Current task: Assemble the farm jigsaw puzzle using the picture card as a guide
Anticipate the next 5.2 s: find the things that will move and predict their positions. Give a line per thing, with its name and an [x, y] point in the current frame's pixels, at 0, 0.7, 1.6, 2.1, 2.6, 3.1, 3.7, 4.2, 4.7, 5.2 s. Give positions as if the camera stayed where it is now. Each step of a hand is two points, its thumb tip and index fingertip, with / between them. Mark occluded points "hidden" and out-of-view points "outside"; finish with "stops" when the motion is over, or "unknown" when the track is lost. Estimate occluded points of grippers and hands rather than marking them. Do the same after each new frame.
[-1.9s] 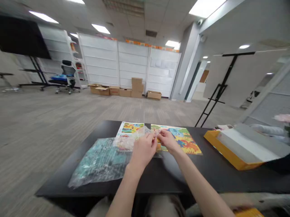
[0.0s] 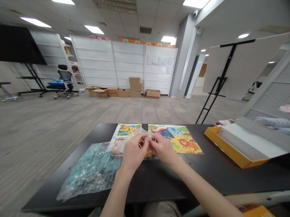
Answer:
right hand: [149, 144]/[148, 146] [161, 134]/[163, 132] [169, 144]/[167, 142] [165, 142]/[167, 140] [167, 133]/[167, 135] [169, 130]/[171, 136] [154, 146]/[152, 136] [156, 141]/[154, 136] [168, 134]/[170, 132] [167, 138]/[170, 136]

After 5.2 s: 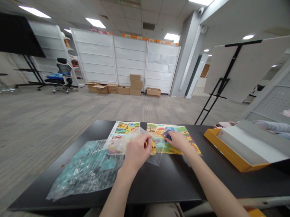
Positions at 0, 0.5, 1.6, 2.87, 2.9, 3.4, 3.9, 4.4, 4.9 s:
right hand: [166, 138]/[169, 136] [171, 132]/[171, 136] [151, 140]/[150, 139] [160, 138]/[157, 136] [162, 136]/[159, 135] [169, 135]/[172, 135] [175, 130]/[175, 133] [158, 143]/[164, 149] [150, 145]/[149, 143]

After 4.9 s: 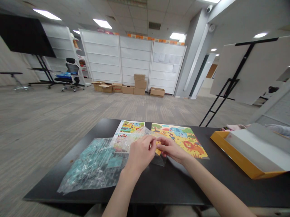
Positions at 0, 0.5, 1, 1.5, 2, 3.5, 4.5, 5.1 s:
clear bag of orange-backed puzzle pieces: [142, 145] [143, 145] [142, 148] [145, 147] [134, 133] [70, 136] [97, 163] [123, 146]
clear bag of teal-backed puzzle pieces: [92, 164] [92, 164] [92, 164] [92, 164] [92, 164] [100, 164] hidden hidden
left hand: [153, 142]/[157, 141] [154, 142]/[157, 141] [156, 146]/[158, 142] [147, 160]/[152, 143] [124, 134]/[130, 127] [41, 142]/[53, 128] [96, 202]/[81, 142] [118, 142]/[115, 131]
right hand: [156, 145]/[155, 143] [156, 143]/[154, 142] [168, 142]/[168, 142] [166, 133]/[166, 138] [156, 107]/[156, 109] [124, 165]/[123, 165] [99, 127]/[99, 134] [120, 119]/[120, 126]

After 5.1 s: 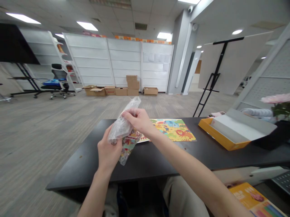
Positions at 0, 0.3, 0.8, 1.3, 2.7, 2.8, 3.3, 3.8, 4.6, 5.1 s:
clear bag of orange-backed puzzle pieces: [126, 133] [103, 127] [117, 137] [117, 139] [109, 142] stops
yellow cardboard box with hinged lid: [230, 131] [230, 131] [234, 129] [230, 127] [133, 125] [134, 125] [131, 123] [143, 122] stops
assembled jungle animal jigsaw: [173, 130] [173, 130] [173, 130] [173, 130] [173, 130] [173, 130] [173, 130] [183, 131] stops
left hand: [121, 133]/[117, 124] [97, 135]/[93, 123] [108, 148]/[117, 137] [117, 151]/[120, 140] [127, 146]/[121, 138] [128, 145]/[121, 138] [128, 142]/[120, 136] [140, 140]/[132, 134] [143, 141]/[138, 134] [144, 137]/[144, 139]
right hand: [121, 113]/[121, 119] [139, 119]/[138, 115] [206, 129]/[208, 127] [214, 131]/[215, 133] [145, 136]/[145, 136] [151, 130]/[150, 129] [164, 134]/[163, 127] [174, 137]/[172, 128] [168, 140]/[168, 139] [166, 140]/[166, 138]

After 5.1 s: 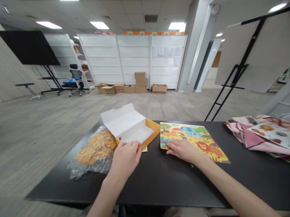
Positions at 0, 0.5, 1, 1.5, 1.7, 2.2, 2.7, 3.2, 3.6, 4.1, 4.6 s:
assembled jungle animal jigsaw: [191, 141] [191, 141] [189, 142] [188, 140] [187, 141] [187, 143] [186, 143] [182, 149] stops
green-backed jigsaw piece: hidden hidden hidden hidden hidden hidden [175, 152] [162, 133] [136, 143] stops
green-backed jigsaw piece: hidden hidden hidden hidden hidden hidden hidden [167, 152] [167, 152] [166, 147] [159, 135]
left hand: [138, 147]/[139, 149] [147, 151]/[147, 150] [149, 154]/[146, 153] [149, 156]/[146, 154] [148, 157]/[145, 155] [148, 157]/[145, 156] [148, 157]/[145, 156] [148, 161]/[146, 157] stops
right hand: [167, 152]/[167, 148] [168, 149]/[165, 146] [169, 147]/[168, 147] [171, 142]/[175, 143] [172, 142]/[176, 144] [177, 157]/[167, 145] [174, 146]/[175, 147] [170, 128]/[170, 130] [163, 142]/[163, 135] [166, 152]/[163, 148] [163, 132]/[162, 134]

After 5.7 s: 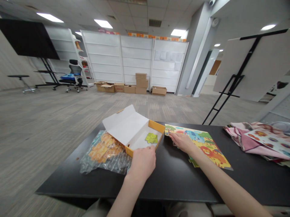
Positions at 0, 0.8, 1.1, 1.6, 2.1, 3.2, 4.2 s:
yellow cardboard box with hinged lid: [141, 134] [141, 135] [141, 134] [141, 135] [141, 134] [141, 135] [143, 143]
green-backed jigsaw piece: [170, 133] [163, 130] [153, 138] [153, 138] hidden hidden hidden
green-backed jigsaw piece: hidden hidden [170, 134] [172, 133] [155, 136] stops
left hand: [153, 153]/[152, 153] [154, 155]/[151, 155] [153, 155]/[152, 154] [154, 155]/[152, 155] [154, 155]/[152, 155] [155, 156]/[155, 149] [195, 190]/[189, 185]
right hand: [171, 137]/[169, 136] [169, 132]/[166, 128] [168, 136]/[169, 132] [174, 132]/[172, 132] [166, 135]/[165, 126] [181, 140]/[177, 138] [185, 136]/[184, 135]

